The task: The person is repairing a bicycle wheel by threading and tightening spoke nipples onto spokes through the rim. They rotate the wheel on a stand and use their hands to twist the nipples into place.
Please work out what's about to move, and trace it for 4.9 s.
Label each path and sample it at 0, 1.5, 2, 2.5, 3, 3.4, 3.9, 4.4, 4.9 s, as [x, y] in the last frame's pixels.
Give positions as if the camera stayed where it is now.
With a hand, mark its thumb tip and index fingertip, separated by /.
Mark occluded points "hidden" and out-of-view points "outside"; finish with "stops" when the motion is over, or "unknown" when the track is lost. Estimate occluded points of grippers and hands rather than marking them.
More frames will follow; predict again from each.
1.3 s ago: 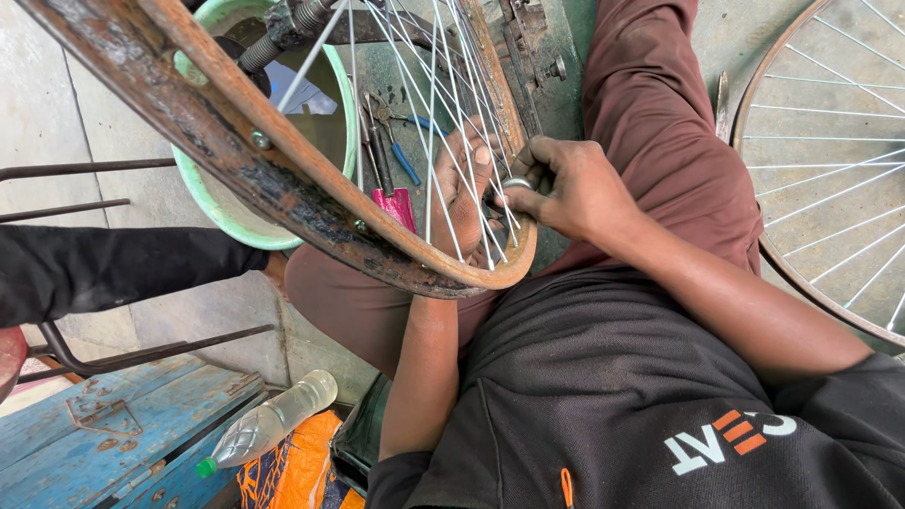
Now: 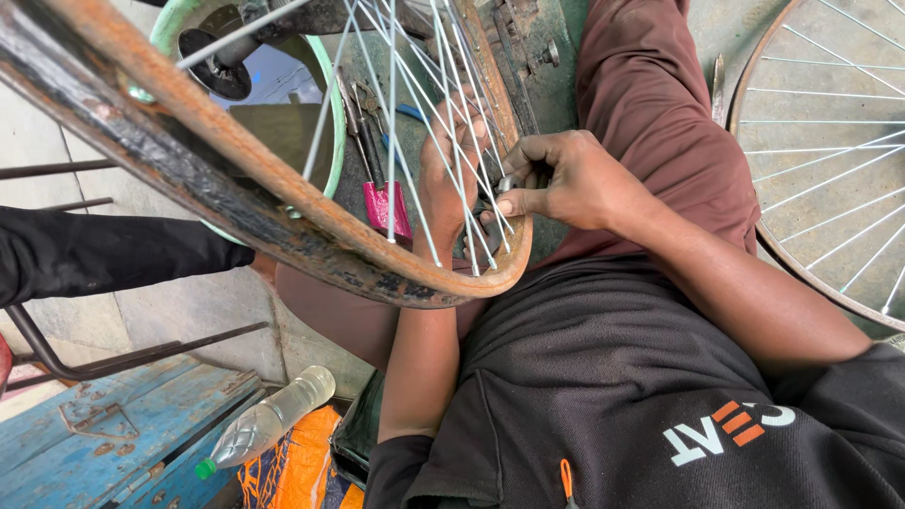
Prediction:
rusty spoked bicycle wheel: [339, 134] [341, 130] [340, 147] [343, 144] [342, 133] [335, 133] [324, 130] [332, 132] [356, 102]
round metal spoke key: [505, 188] [520, 188] [533, 173] [518, 192] [515, 180] [534, 167] [519, 188] [504, 185] [517, 183]
left hand: [477, 125]/[467, 91] [529, 260]/[520, 243] [527, 232]/[516, 215] [531, 227]/[501, 214] [530, 218]/[491, 202] [523, 260]/[512, 239] [521, 229]/[511, 220] [527, 222]/[497, 208] [522, 224]/[509, 219]
right hand: [500, 210]/[515, 184] [525, 200]/[529, 175] [536, 174]/[530, 153] [534, 194]/[513, 178] [509, 203]/[518, 176] [537, 177]/[529, 153] [523, 187]/[514, 166] [514, 197]/[504, 177] [506, 206]/[521, 173]

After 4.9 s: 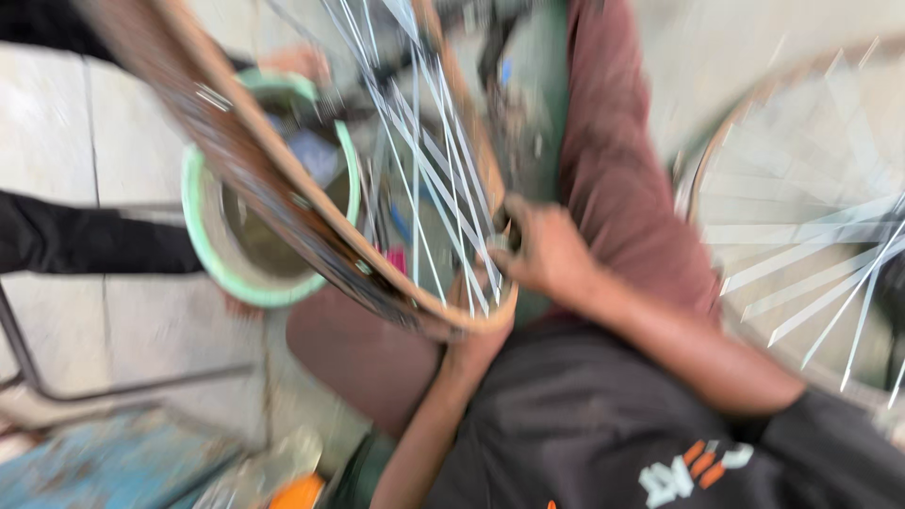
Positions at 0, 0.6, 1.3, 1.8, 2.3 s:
rusty spoked bicycle wheel: [361, 163] [375, 74] [341, 92] [403, 176] [351, 192]
round metal spoke key: [502, 233] [511, 275] [488, 267] [495, 246] [509, 235]
left hand: [508, 270]/[496, 265] [518, 303]/[501, 287] [504, 295]/[470, 284] [511, 302]/[495, 283] [514, 291]/[495, 267]
right hand: [493, 254]/[506, 225] [529, 266]/[489, 255] [480, 277]/[499, 255] [500, 239]/[501, 230] [508, 234]/[500, 219]

